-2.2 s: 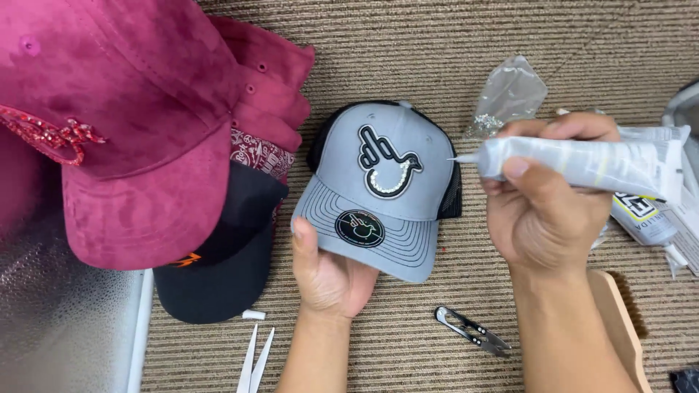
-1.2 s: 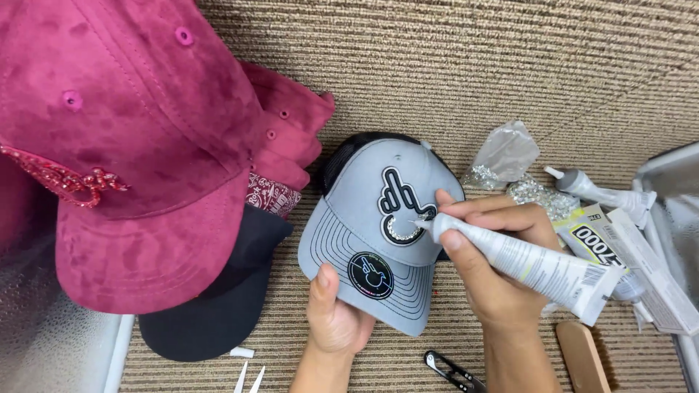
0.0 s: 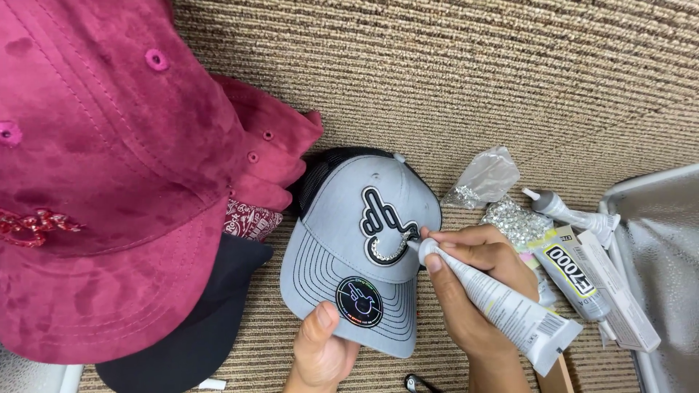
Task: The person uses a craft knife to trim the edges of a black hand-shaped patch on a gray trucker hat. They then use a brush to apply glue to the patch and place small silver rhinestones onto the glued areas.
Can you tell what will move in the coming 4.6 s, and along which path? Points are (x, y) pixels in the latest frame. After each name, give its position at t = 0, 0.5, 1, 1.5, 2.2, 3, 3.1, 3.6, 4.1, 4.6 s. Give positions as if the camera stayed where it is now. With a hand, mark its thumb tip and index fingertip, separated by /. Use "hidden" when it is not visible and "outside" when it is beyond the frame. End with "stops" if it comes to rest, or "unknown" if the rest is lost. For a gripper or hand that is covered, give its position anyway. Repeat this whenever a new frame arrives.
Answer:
silver E7000 glue tube: (497, 300) (491, 302) (488, 304) (489, 304) (488, 305) (495, 298) (502, 300) (524, 293) (519, 295) (509, 285)
right hand: (424, 258)/(446, 258) (421, 260)/(438, 261) (420, 260)/(438, 266) (421, 257)/(439, 265) (420, 257)/(440, 270) (427, 256)/(445, 257) (430, 258)/(448, 253) (454, 273)/(470, 254) (445, 302)/(470, 252) (442, 285)/(466, 260)

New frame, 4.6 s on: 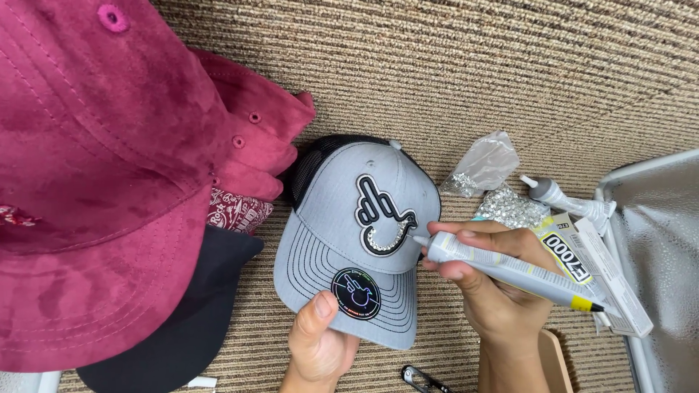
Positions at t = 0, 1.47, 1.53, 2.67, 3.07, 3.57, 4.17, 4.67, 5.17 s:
silver E7000 glue tube: (516, 273) (494, 261) (493, 262) (491, 263) (492, 263) (488, 267) (489, 266) (486, 269) (485, 270)
right hand: (444, 274)/(469, 247) (430, 252)/(455, 242) (430, 252)/(454, 242) (427, 250)/(450, 241) (430, 248)/(450, 240) (422, 252)/(447, 247) (424, 250)/(449, 247) (421, 253)/(445, 250) (420, 255)/(443, 250)

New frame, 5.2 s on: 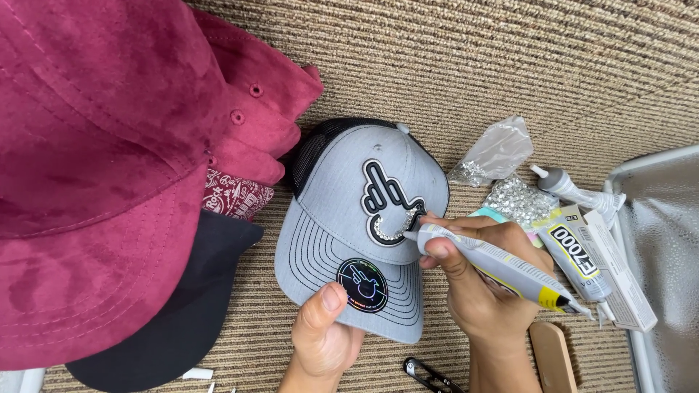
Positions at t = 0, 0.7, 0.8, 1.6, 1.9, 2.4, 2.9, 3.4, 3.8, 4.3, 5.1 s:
silver E7000 glue tube: (498, 266) (503, 261) (504, 262) (511, 259) (511, 257) (502, 266) (494, 270) (494, 267) (491, 266) (496, 268) (507, 265)
left hand: (342, 294)/(356, 235) (341, 295)/(357, 238) (341, 294)/(356, 238) (343, 295)/(356, 237) (344, 295)/(358, 239) (344, 295)/(356, 236) (344, 294)/(361, 240) (344, 295)/(360, 236) (353, 299)/(366, 239) (361, 309)/(367, 239) (368, 315)/(368, 233)
right hand: (429, 249)/(453, 244) (437, 239)/(459, 241) (436, 240)/(459, 242) (445, 229)/(472, 236) (447, 228)/(474, 232) (433, 240)/(455, 240) (424, 243)/(448, 243) (425, 241)/(447, 246) (418, 241)/(444, 243) (425, 237)/(447, 241) (440, 229)/(463, 236)

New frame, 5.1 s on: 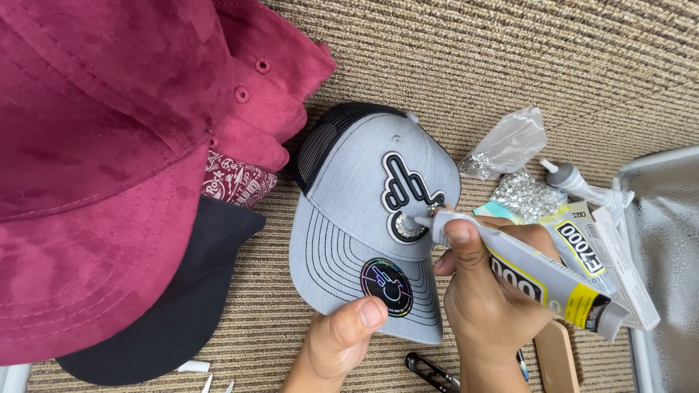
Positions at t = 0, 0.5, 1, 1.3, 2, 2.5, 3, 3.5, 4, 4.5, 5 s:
gray trucker hat with black patch: (380, 217) (378, 218) (378, 217) (378, 217) (378, 217) (378, 218) (375, 216) (388, 219) (386, 221) (378, 238) (425, 261)
silver E7000 glue tube: (525, 269) (521, 271) (521, 269) (524, 268) (528, 267) (529, 268) (529, 264) (660, 274) outside outside outside
left hand: (376, 316)/(377, 230) (374, 314)/(373, 230) (374, 314)/(375, 231) (375, 315)/(375, 232) (375, 315)/(376, 231) (371, 310)/(384, 236) (355, 298)/(371, 231) (347, 278)/(374, 234) (319, 260)/(357, 214) (290, 268)/(338, 219) (376, 345)/(405, 260)
right hand: (455, 229)/(479, 237) (449, 231)/(475, 242) (449, 230)/(477, 237) (451, 228)/(476, 236) (455, 228)/(482, 237) (456, 232)/(481, 238) (448, 231)/(476, 239) (659, 260)/(623, 249) outside outside outside/(698, 300)

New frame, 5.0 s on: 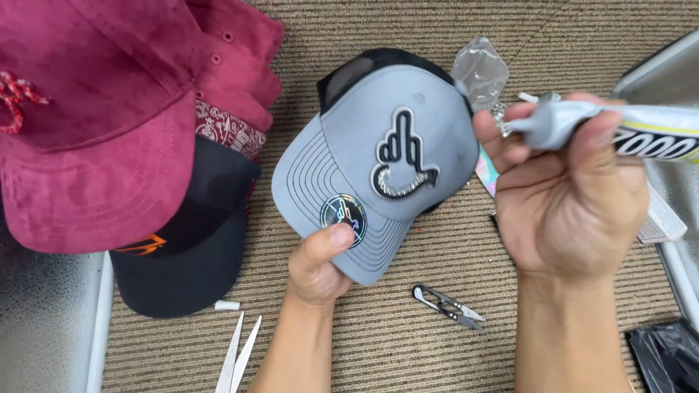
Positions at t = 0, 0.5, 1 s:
silver E7000 glue tube: (620, 129) (543, 184) (527, 178)
left hand: (344, 236)/(365, 171) (322, 245)/(355, 169) (355, 259)/(363, 193)
right hand: (616, 126)/(573, 106) (447, 169)/(471, 154) (438, 165)/(458, 150)

